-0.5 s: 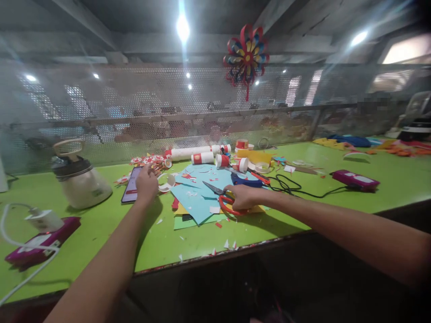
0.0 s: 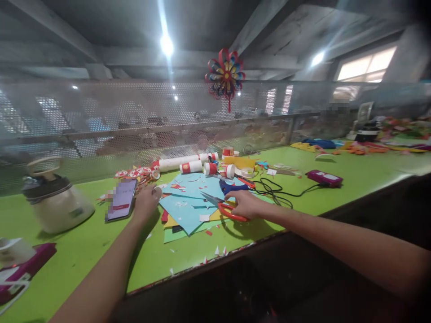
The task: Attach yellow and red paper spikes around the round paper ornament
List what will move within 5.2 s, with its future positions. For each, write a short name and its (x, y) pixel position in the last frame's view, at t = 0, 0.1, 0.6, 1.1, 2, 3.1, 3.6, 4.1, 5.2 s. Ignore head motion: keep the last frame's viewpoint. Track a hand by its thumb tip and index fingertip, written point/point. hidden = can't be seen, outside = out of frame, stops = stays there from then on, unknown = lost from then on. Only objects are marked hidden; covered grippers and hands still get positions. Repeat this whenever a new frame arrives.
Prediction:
scissors with red and yellow handles: (224, 206) (220, 203) (205, 209) (204, 213) (190, 222) stops
left hand: (161, 190)/(157, 185) (154, 188)/(156, 184) (148, 187)/(151, 185) (163, 188)/(161, 189) (152, 186)/(153, 186) (158, 193)/(156, 189) (169, 195)/(162, 205) (176, 199)/(169, 206) (175, 202)/(170, 208)
right hand: (234, 213)/(225, 200) (231, 211)/(224, 198) (215, 216)/(208, 203) (213, 219)/(206, 208) (177, 183)/(179, 179) (177, 167)/(179, 165) (156, 184)/(156, 182) (155, 186)/(156, 183) (150, 183)/(152, 181)

